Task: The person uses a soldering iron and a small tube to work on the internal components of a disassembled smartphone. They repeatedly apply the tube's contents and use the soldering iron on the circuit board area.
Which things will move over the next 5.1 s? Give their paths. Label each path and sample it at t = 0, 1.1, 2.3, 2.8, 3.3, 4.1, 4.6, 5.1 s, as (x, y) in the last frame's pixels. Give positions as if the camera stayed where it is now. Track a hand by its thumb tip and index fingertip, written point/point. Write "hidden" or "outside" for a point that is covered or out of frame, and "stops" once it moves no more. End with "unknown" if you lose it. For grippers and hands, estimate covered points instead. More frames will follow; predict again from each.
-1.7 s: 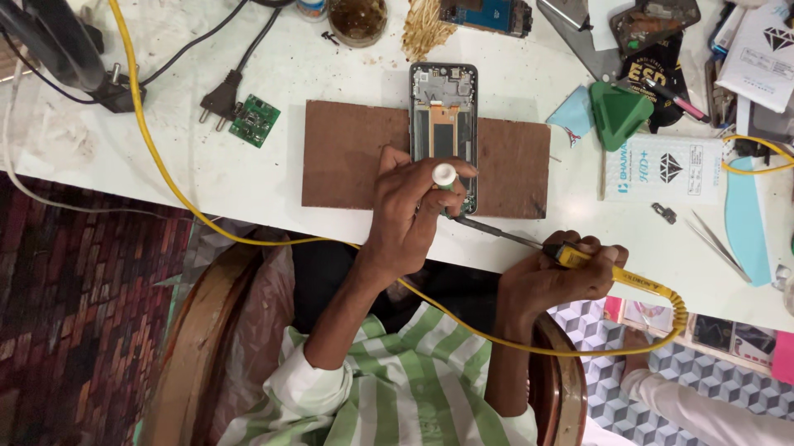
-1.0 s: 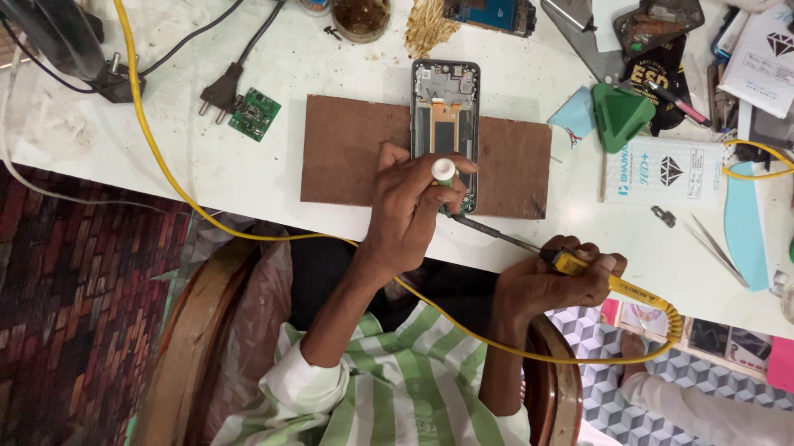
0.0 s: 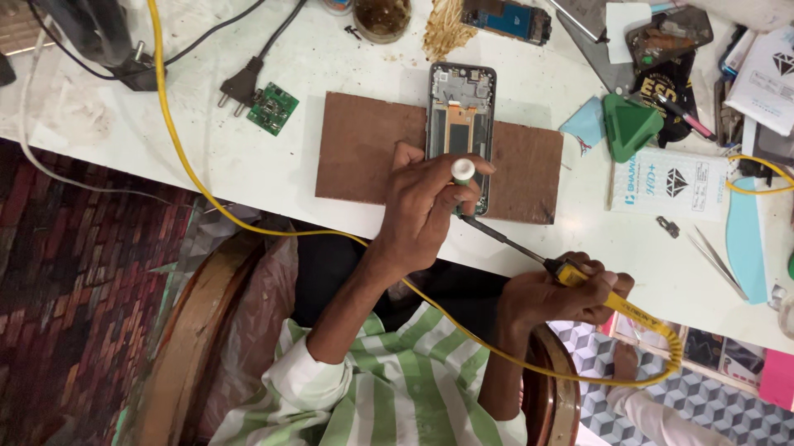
yellow soldering iron: (572, 276) (550, 299) (563, 294) (564, 293) (602, 297) (506, 13) (492, 26) (481, 37)
right hand: (609, 277)/(597, 279) (579, 286)/(567, 301) (607, 293)/(589, 300) (613, 294)/(591, 302) (658, 318)/(624, 301) (516, 25)/(509, 3) (489, 41)/(484, 9) (471, 52)/(467, 18)

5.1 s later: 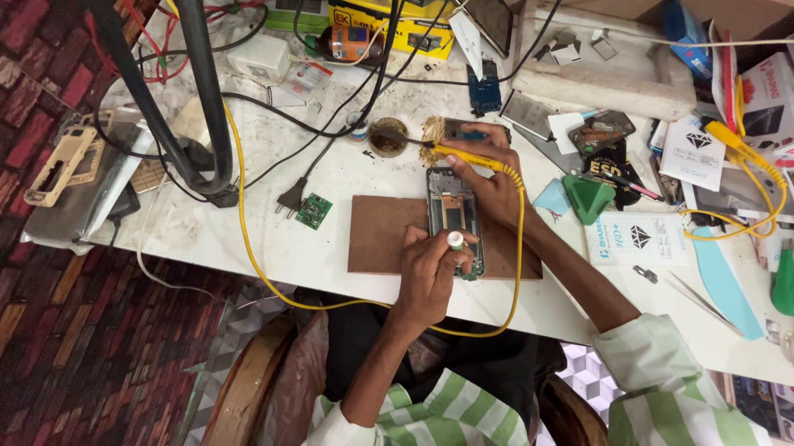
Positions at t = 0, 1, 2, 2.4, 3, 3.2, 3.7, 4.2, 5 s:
yellow soldering iron: (454, 152) (607, 264) (572, 307) (570, 310) (571, 312) (569, 317) (567, 318) (590, 315) (569, 312)
right hand: (448, 162)/(443, 142) (634, 268)/(607, 263) (610, 306)/(589, 311) (607, 306)/(591, 314) (604, 305)/(585, 319) (603, 307)/(578, 318) (604, 310)/(575, 329) (627, 315)/(601, 315) (607, 311)/(588, 312)

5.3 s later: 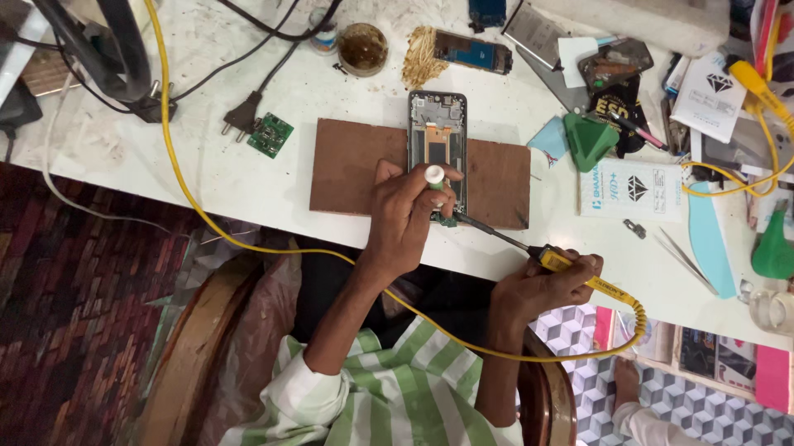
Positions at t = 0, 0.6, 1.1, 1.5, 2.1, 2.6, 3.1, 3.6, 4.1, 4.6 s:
yellow soldering iron: (556, 261) (558, 262) (552, 251) (539, 251) (543, 249) (545, 254) (585, 291) (568, 265) stops
right hand: (599, 262)/(574, 261) (595, 259)/(568, 266) (590, 237)/(569, 257) (557, 231)/(558, 250) (553, 236)/(555, 256) (555, 238)/(561, 258) (638, 302)/(612, 293) (612, 274)/(594, 270) (613, 269)/(587, 267) (613, 269)/(586, 266)

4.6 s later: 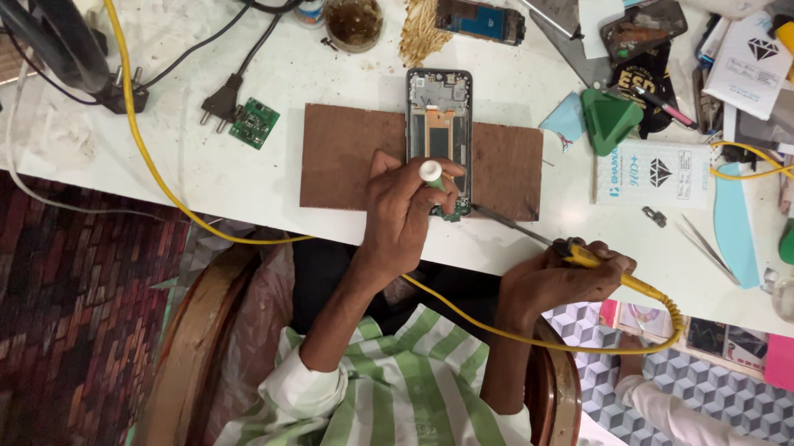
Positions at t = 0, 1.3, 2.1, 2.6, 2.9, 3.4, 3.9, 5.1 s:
yellow soldering iron: (582, 255) (581, 262) (579, 263) (578, 273) (563, 281) (548, 276) (546, 263) (578, 184)
green tube-shaped tool with white cap: (434, 180) (434, 180) (434, 178) (431, 175) (430, 174) (427, 177) (426, 176) (414, 172)
left hand: (441, 185)/(460, 173) (440, 181)/(458, 176) (438, 185)/(458, 176) (431, 182)/(455, 171) (434, 181)/(456, 171) (427, 186)/(453, 172) (429, 182)/(453, 171) (420, 178)/(438, 163)
right hand: (627, 266)/(597, 260) (623, 272)/(603, 262) (620, 274)/(604, 264) (625, 282)/(610, 280) (614, 289)/(597, 293) (593, 265)/(572, 299) (597, 234)/(572, 282) (628, 191)/(593, 184)

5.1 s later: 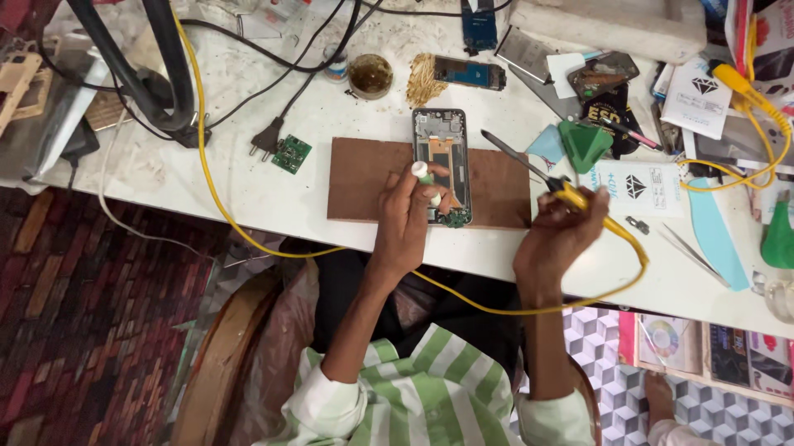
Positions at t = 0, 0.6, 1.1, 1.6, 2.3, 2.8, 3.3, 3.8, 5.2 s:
yellow soldering iron: (569, 196) (576, 172) (485, 65) (447, 80) (507, 86) (563, 256) (560, 246) (563, 249) (557, 256)
green tube-shaped tool with white cap: (427, 178) (417, 179) (415, 179) (415, 177) (414, 181) (402, 182) (399, 188) (421, 176) (429, 197)
left hand: (432, 179)/(446, 174) (423, 178)/(434, 172) (422, 178)/(435, 170) (419, 175)/(433, 173) (420, 178)/(434, 175) (411, 182)/(421, 172) (402, 190)/(420, 177) (425, 174)/(440, 161) (434, 196)/(446, 180)
right hand: (612, 198)/(583, 196) (601, 165)/(577, 181) (498, 69)/(491, 58) (446, 85)/(445, 71) (527, 94)/(518, 81) (611, 249)/(584, 250) (603, 243)/(579, 243) (604, 249)/(580, 247) (596, 251)/(578, 257)

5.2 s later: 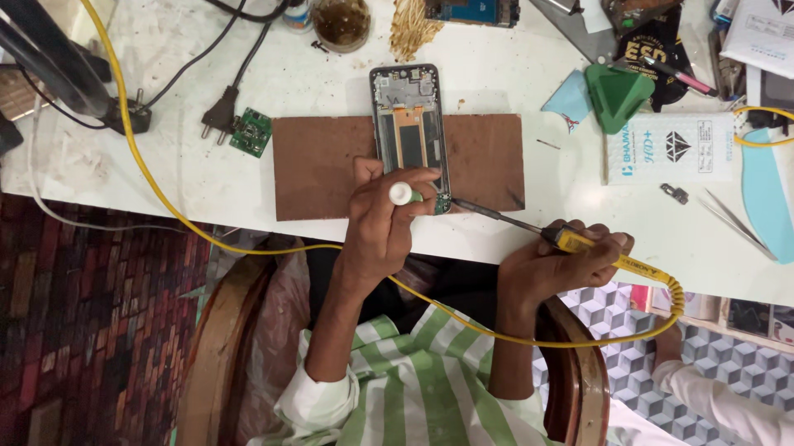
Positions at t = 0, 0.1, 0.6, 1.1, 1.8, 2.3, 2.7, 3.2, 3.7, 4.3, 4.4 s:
yellow soldering iron: (574, 243) (573, 244) (571, 242) (568, 240) (564, 249) (544, 257) (540, 258) (538, 257) (531, 254) (555, 280) (577, 276)
green tube-shaped tool with white cap: (409, 196) (411, 199) (414, 204) (412, 201) (406, 188) (401, 185) (402, 184) (398, 188) (402, 191) (400, 179) (401, 179)
left hand: (415, 194)/(431, 173) (419, 195)/(435, 170) (428, 202)/(437, 174) (421, 198)/(436, 175) (411, 190)/(430, 163) (407, 186)/(427, 164) (409, 187)/(429, 166) (400, 187)/(424, 163) (420, 191)/(426, 147) (415, 184)/(396, 142) (412, 183)/(392, 136)
right hand: (623, 239)/(600, 244) (623, 239)/(601, 244) (624, 238)/(600, 236) (622, 234)/(595, 238) (611, 240)/(582, 256) (580, 245)/(567, 257) (572, 249)/(560, 254) (554, 248)/(554, 248) (546, 239)/(547, 252) (586, 283)/(581, 274) (619, 283)/(599, 272)

